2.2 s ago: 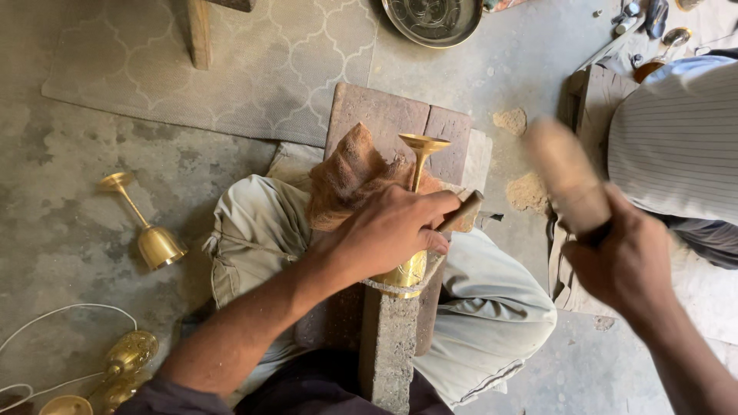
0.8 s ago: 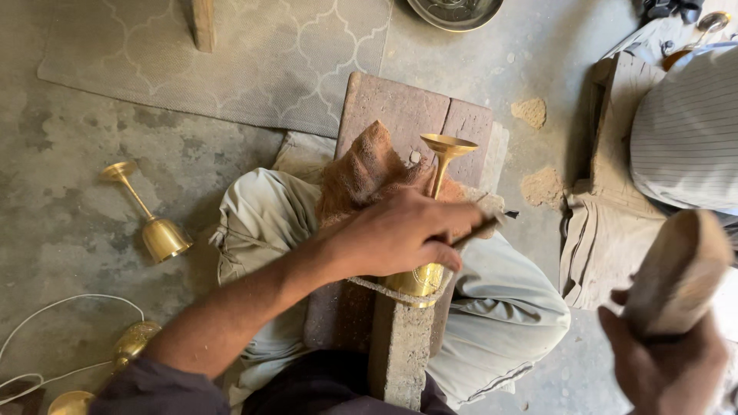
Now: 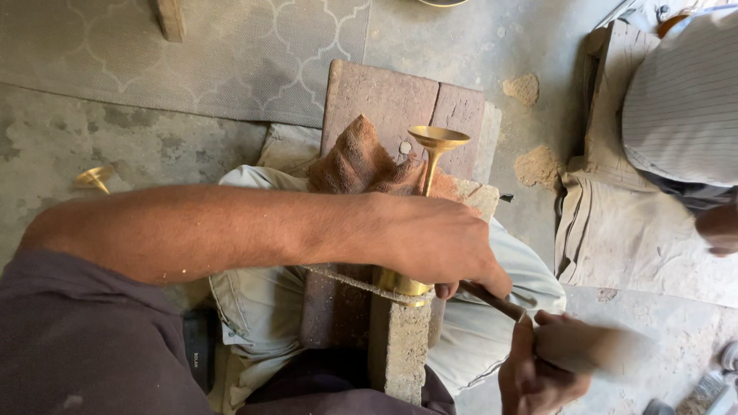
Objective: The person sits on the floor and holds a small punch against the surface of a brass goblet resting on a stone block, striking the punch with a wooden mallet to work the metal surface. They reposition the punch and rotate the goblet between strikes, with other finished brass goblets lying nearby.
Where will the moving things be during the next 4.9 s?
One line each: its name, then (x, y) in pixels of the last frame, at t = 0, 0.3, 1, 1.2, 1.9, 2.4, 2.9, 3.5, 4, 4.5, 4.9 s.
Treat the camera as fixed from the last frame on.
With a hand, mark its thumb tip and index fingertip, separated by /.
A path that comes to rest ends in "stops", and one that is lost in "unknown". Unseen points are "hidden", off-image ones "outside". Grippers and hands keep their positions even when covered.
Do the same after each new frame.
wooden mallet stick: (588, 349) (569, 298) (676, 297) (574, 197) (656, 186) (637, 154) (574, 150) (521, 184) (568, 150) (514, 203) (506, 208)
small metal punch: (494, 301) (491, 270) (458, 242) (426, 220) (431, 214) (475, 217) (475, 216) (472, 219) (469, 222) (466, 232) (463, 238)
left hand: (467, 282)/(489, 299) (458, 264)/(475, 258) (451, 248)/(461, 246) (435, 254)/(416, 233) (445, 241)/(438, 202) (477, 248)/(460, 226) (476, 245)/(463, 223) (474, 248)/(458, 229) (474, 250)/(451, 232) (472, 255)/(453, 239) (467, 262)/(448, 247)
right hand: (527, 319)/(567, 318) (552, 323)/(587, 308) (575, 286)/(618, 267) (596, 217)/(611, 189) (651, 233)/(731, 202) (569, 229)/(586, 196) (563, 231)/(569, 204) (562, 227)/(553, 202) (565, 239)/(567, 212) (567, 243)/(563, 221) (556, 246)/(549, 219)

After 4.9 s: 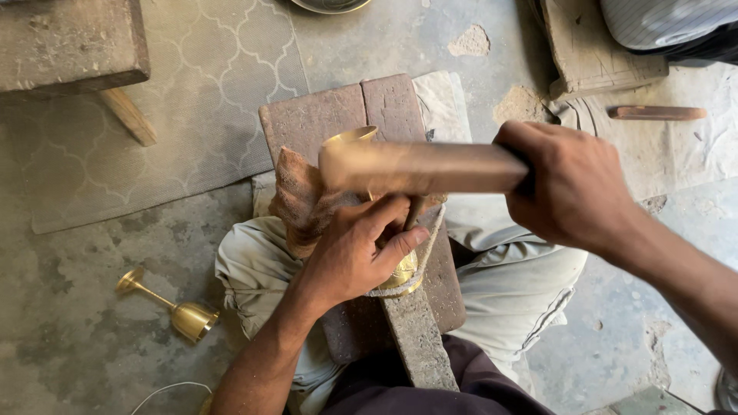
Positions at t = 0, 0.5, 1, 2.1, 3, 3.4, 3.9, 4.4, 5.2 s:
wooden mallet stick: (455, 168) (464, 153) (453, 179) (466, 156) (459, 151) (478, 147) (516, 180) (456, 138) (464, 187)
small metal punch: (414, 214) (412, 213) (410, 220) (407, 217) (400, 212) (400, 210) (392, 232) stops
left hand: (425, 235)/(404, 228) (422, 237)/(404, 226) (421, 239)/(406, 222) (415, 243)/(402, 229) (411, 240)/(410, 213) (412, 238)/(412, 204) (411, 251)/(401, 237) (413, 251)/(403, 235) (413, 254)/(408, 233)
right hand: (516, 185)/(500, 162) (512, 189)/(505, 161) (513, 193)/(505, 163) (504, 207)/(499, 161) (510, 201)/(506, 171) (533, 194)/(530, 165) (577, 221)/(572, 146) (524, 197)/(500, 165) (515, 196)/(503, 176)

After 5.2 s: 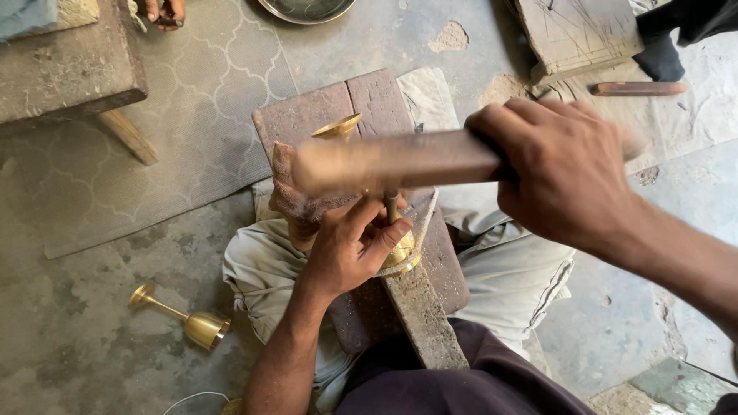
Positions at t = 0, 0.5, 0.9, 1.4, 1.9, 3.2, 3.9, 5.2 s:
wooden mallet stick: (450, 158) (431, 156) (449, 176) (427, 171) (453, 187) (445, 132) (422, 175) (475, 112)
small metal punch: (392, 210) (391, 214) (389, 221) (386, 222) (385, 229) (381, 208) (382, 221) (377, 184)
left hand: (409, 226)/(403, 209) (406, 231)/(401, 211) (407, 234)/(398, 219) (404, 239)/(398, 223) (400, 241)/(394, 225) (396, 229)/(394, 206) (396, 241)/(395, 218) (399, 206)/(373, 188)
right hand: (498, 161)/(484, 142) (503, 172)/(487, 148) (495, 170)/(484, 152) (506, 185)/(481, 152) (510, 185)/(496, 157) (491, 164)/(506, 130) (482, 175)/(476, 142) (536, 114)/(510, 66)

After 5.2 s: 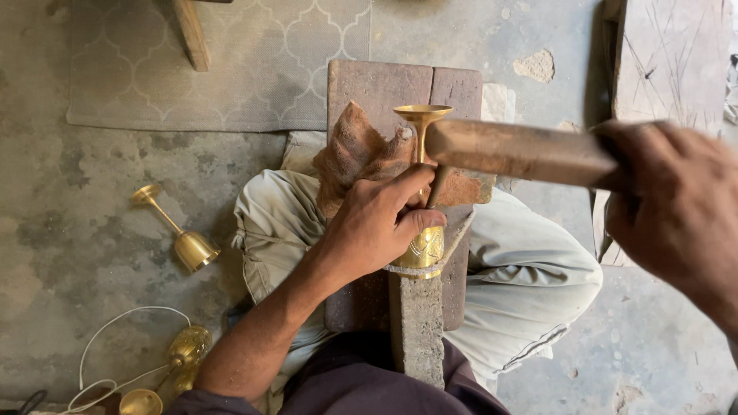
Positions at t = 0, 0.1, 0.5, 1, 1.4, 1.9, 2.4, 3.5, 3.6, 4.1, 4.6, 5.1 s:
wooden mallet stick: (559, 158) (592, 136) (584, 162) (632, 119) (609, 149) (574, 179) (574, 186) (658, 141) (622, 195) (610, 168) (595, 167) (591, 168)
small metal punch: (435, 190) (438, 184) (439, 188) (440, 191) (443, 194) (444, 194) (439, 202) (479, 187) (479, 189) (468, 188) (456, 190) (454, 192)
left hand: (447, 220)/(429, 192) (446, 221)/(430, 193) (446, 224)/(431, 194) (444, 227)/(434, 195) (442, 228)/(434, 196) (440, 226)/(437, 194) (439, 228)/(436, 200) (468, 221)/(464, 190) (468, 222)/(464, 189) (466, 222)/(461, 182) (460, 226)/(450, 188) (458, 227)/(445, 193)
right hand: (622, 185)/(620, 128) (625, 182)/(630, 121) (644, 184)/(636, 131) (653, 199)/(644, 139) (641, 202)/(635, 127) (614, 202)/(629, 139) (628, 208)/(629, 141) (619, 233)/(639, 178) (643, 227)/(641, 173) (643, 209)/(654, 154) (641, 189)/(631, 142) (648, 193)/(661, 130)

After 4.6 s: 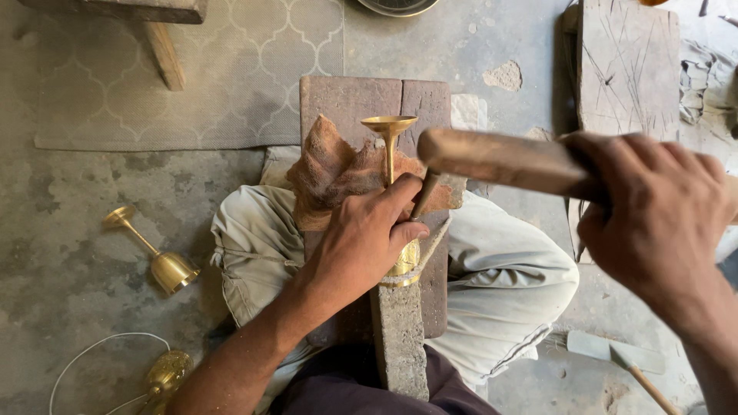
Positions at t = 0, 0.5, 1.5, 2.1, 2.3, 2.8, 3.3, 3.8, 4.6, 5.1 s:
wooden mallet stick: (553, 168) (549, 170) (611, 114) (574, 113) (528, 152) (468, 221) (509, 216) (632, 210) (616, 132) (470, 144)
small metal punch: (423, 196) (421, 199) (418, 202) (406, 207) (398, 213) (416, 219) (433, 225) (449, 231) (408, 219) (374, 225)
left hand: (429, 231)/(417, 194) (428, 232)/(413, 200) (422, 236)/(408, 208) (419, 240)/(403, 208) (415, 242)/(398, 213) (398, 252)/(383, 241) (398, 253)/(382, 235) (418, 233)/(442, 224) (412, 249)/(404, 215) (400, 248)/(381, 235)
right hand: (596, 187)/(583, 143) (602, 191)/(608, 130) (602, 191)/(626, 147) (597, 162)/(583, 122) (592, 174)/(573, 124) (559, 229)/(521, 151) (574, 217)/(554, 169) (600, 231)/(617, 196) (576, 201)/(582, 185) (523, 164)/(512, 112)

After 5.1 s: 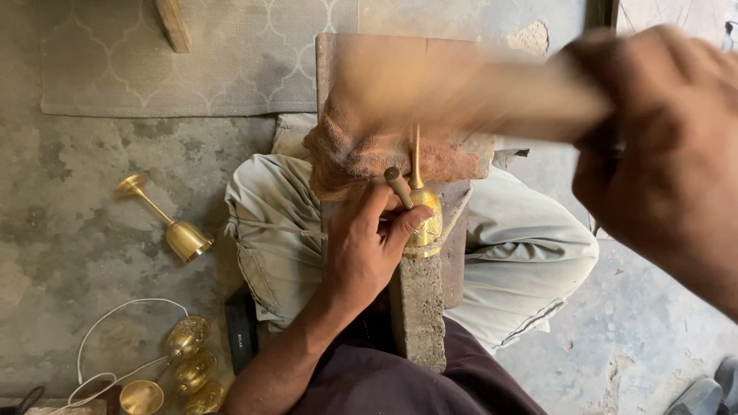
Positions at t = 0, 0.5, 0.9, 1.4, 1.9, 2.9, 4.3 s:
wooden mallet stick: (519, 98) (559, 64) (532, 137) (520, 118) (641, 150) (621, 230) (567, 310)
small metal punch: (401, 190) (398, 191) (400, 200) (398, 198) (411, 164) (369, 183) (367, 203)
left hand: (429, 214)/(408, 201) (427, 214)/(407, 202) (427, 217)/(404, 208) (427, 218)/(410, 205) (432, 198)/(418, 180) (392, 207)/(382, 188) (399, 223)/(382, 198)
right hand: (577, 121)/(574, 58) (600, 118)/(614, 38) (614, 144)/(573, 93) (601, 119)/(609, 63) (638, 199)/(653, 157) (588, 267)/(615, 252) (538, 298)/(545, 294)

